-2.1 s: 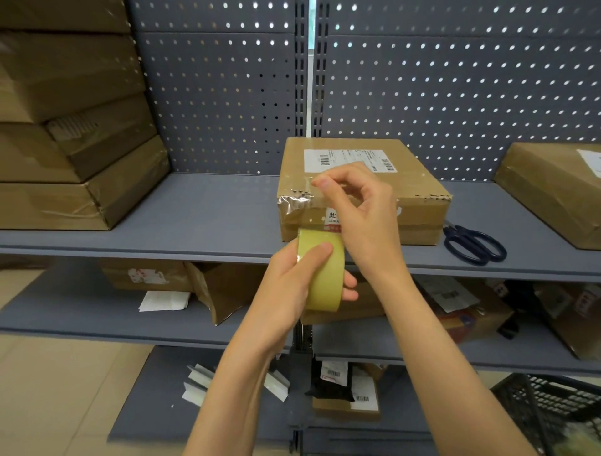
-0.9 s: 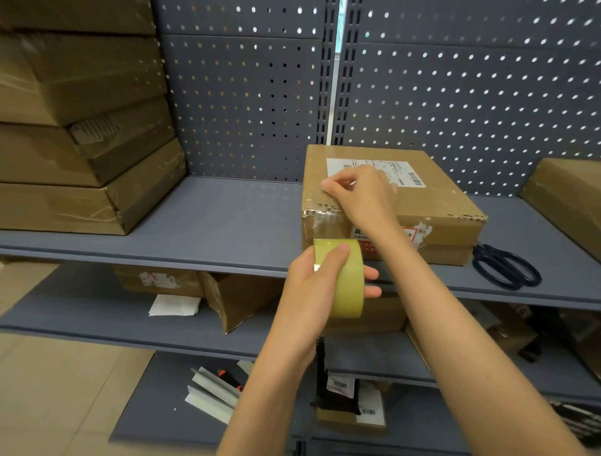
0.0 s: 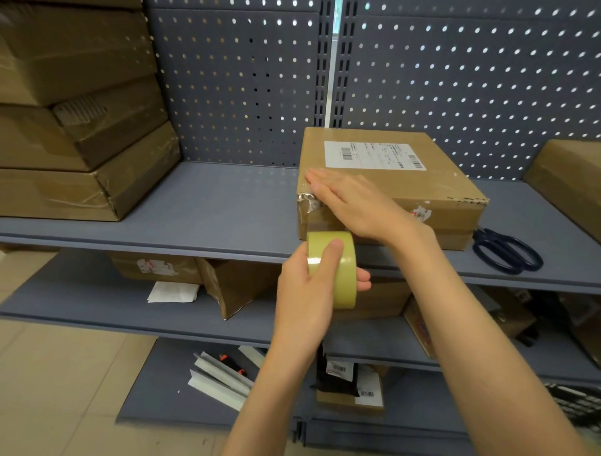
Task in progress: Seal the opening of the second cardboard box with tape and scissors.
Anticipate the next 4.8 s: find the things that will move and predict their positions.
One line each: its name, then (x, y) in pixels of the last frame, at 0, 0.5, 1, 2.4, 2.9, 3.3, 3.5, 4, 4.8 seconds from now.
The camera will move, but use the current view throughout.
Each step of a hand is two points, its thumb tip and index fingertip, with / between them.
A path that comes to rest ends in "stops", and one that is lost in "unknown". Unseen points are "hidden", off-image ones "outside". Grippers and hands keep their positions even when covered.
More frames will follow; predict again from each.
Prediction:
yellowish roll of clear tape: (333, 270) (327, 299) (328, 296) (326, 295) stops
left hand: (338, 237)/(351, 243) (334, 257)/(346, 272) (331, 258)/(305, 237) (309, 246)/(316, 253) (309, 246)/(318, 250) (308, 246)/(313, 245) (310, 247)/(311, 246) (307, 247)/(312, 248) (311, 244)/(315, 243)
right hand: (313, 182)/(306, 167) (313, 181)/(305, 168) (314, 183)/(311, 189) (314, 182)/(309, 183) (315, 182)/(309, 181) (314, 182)/(308, 179) (315, 182)/(310, 178) (334, 166)/(329, 146) (488, 242)/(504, 239)

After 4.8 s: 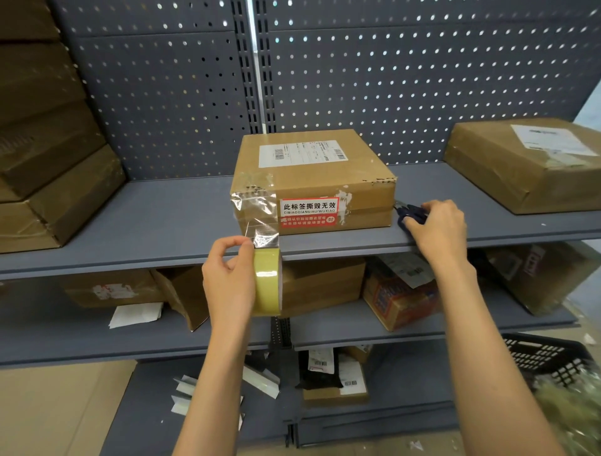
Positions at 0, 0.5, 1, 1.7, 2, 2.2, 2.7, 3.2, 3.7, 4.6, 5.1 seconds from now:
yellowish roll of clear tape: (264, 281) (264, 281) (265, 283) (265, 282) (265, 283) (265, 283) (265, 285) (267, 285) (267, 290) (265, 294) (290, 294)
dark blue-handled scissors: (413, 215) (415, 210) (350, 195) (316, 251) (311, 251) (310, 249) (312, 251) (311, 249) (312, 245) (306, 250) (321, 243)
left hand: (247, 238)/(251, 237) (246, 237)/(249, 234) (245, 241)/(248, 239) (246, 240)/(251, 239) (245, 240)/(250, 239) (245, 240)/(250, 240) (245, 241)/(251, 241) (248, 245)/(252, 245) (244, 250)/(250, 251) (245, 254)/(251, 254) (273, 251)/(279, 255)
right hand: (408, 216)/(423, 212) (420, 210)/(435, 212) (337, 223)/(364, 200) (307, 275)/(323, 254) (304, 271)/(318, 258) (308, 270)/(318, 257) (309, 271)/(321, 260) (310, 267)/(322, 252) (309, 260)/(323, 246) (301, 267)/(314, 245) (313, 265)/(327, 246)

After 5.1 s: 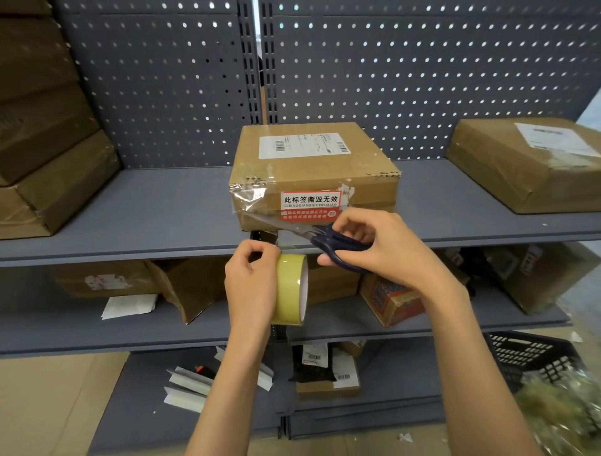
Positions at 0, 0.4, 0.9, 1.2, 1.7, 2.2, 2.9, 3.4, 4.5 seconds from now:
yellowish roll of clear tape: (289, 289) (309, 281) (311, 278) (320, 276) (288, 233) (155, 192) (150, 209) stops
dark blue-handled scissors: (323, 238) (428, 176) (411, 212) (408, 215) (411, 217) stops
left hand: (273, 245)/(279, 249) (295, 239)/(304, 241) (301, 234)/(307, 235) (323, 234)/(317, 227) (305, 213)/(295, 203) (161, 198)/(144, 178) (180, 190)/(175, 175) (248, 185)/(254, 159) (261, 201)/(261, 167)
right hand: (315, 261)/(329, 241) (428, 188)/(436, 182) (415, 217)/(425, 214) (416, 209)/(423, 215) (389, 173)/(390, 175) (266, 158)/(272, 164) (277, 157)/(274, 168) (257, 179)/(262, 163) (264, 196)/(274, 165)

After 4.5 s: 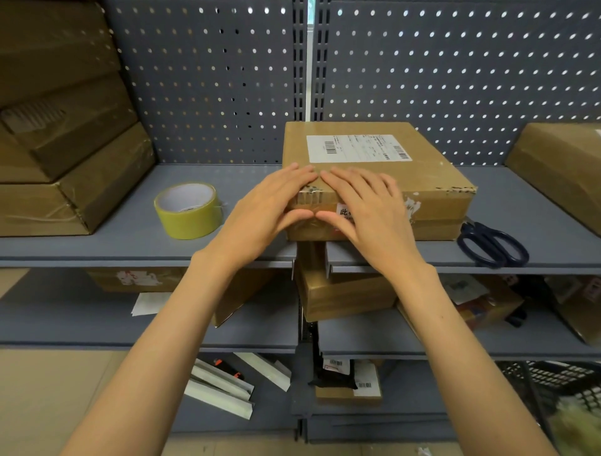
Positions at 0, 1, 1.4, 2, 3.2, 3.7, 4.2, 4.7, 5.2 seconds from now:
left hand: (314, 212)/(314, 172) (304, 226)/(315, 168) (301, 220)/(314, 167) (304, 206)/(303, 172) (296, 209)/(303, 172) (297, 217)/(304, 172) (292, 197)/(288, 178) (366, 202)/(365, 182) (444, 195)/(442, 174)
right hand: (317, 206)/(327, 170) (316, 233)/(326, 173) (307, 216)/(326, 174) (298, 195)/(303, 170) (305, 211)/(322, 171) (307, 211)/(326, 173) (323, 194)/(335, 173) (422, 188)/(436, 168) (452, 198)/(463, 175)

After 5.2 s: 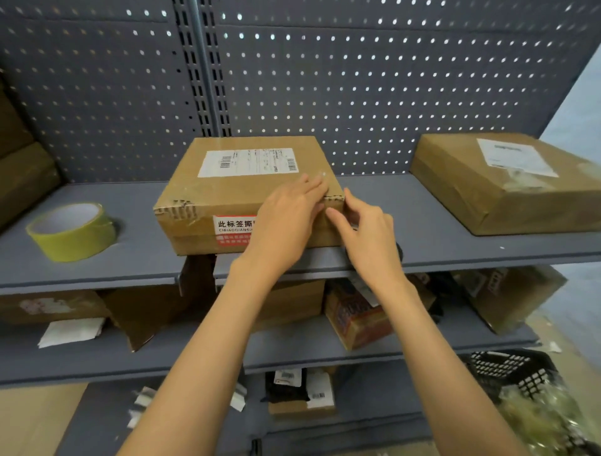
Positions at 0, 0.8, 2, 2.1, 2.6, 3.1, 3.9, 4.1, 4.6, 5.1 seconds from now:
yellowish roll of clear tape: (72, 232) (72, 232) (72, 232) (72, 232) (72, 232) (72, 232) (72, 232) (78, 224) (68, 172) (274, 226)
left hand: (319, 204)/(321, 184) (321, 203)/(324, 190) (313, 210)/(318, 190) (313, 210)/(319, 191) (299, 197)/(288, 194) (148, 213)/(137, 224) (71, 235)/(64, 232) (89, 235)/(80, 229) (63, 162)/(49, 158) (272, 197)/(270, 199)
right hand: (328, 207)/(343, 184) (335, 206)/(343, 187) (332, 209)/(330, 185) (332, 209)/(330, 184) (346, 199)/(351, 196) (248, 198)/(260, 196) (125, 221)/(135, 221) (123, 215)/(135, 216) (155, 190)/(162, 193) (300, 176)/(284, 160)

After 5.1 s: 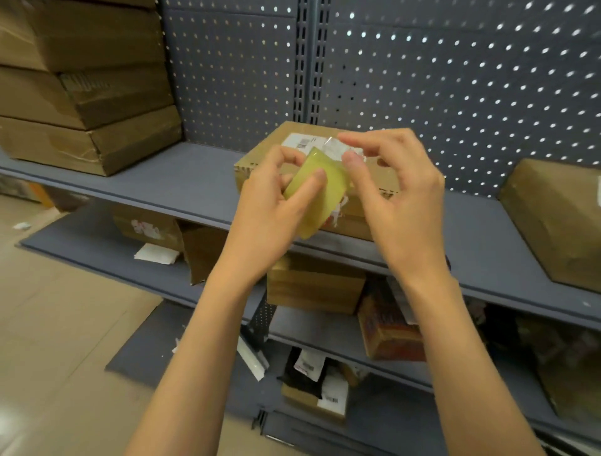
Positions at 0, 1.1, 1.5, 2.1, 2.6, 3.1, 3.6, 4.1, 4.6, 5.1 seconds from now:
yellowish roll of clear tape: (317, 193) (363, 255) (355, 250) (344, 285) (372, 269) (361, 240) (367, 238) (366, 239) (366, 240) (366, 256)
left hand: (322, 165)/(319, 167) (381, 235)/(381, 233) (370, 232)/(375, 235) (361, 255)/(361, 268) (383, 228)/(390, 239) (375, 204)/(388, 217) (378, 199)/(390, 214) (379, 200)/(388, 214) (375, 212)/(387, 225) (375, 221)/(386, 248)
right hand: (350, 152)/(340, 135) (385, 208)/(379, 209) (386, 179)/(378, 182) (386, 177)/(379, 181) (390, 151)/(381, 153) (379, 141)/(372, 142) (371, 151)/(367, 152) (382, 158)/(382, 137) (362, 177)/(359, 160) (363, 177)/(360, 161)

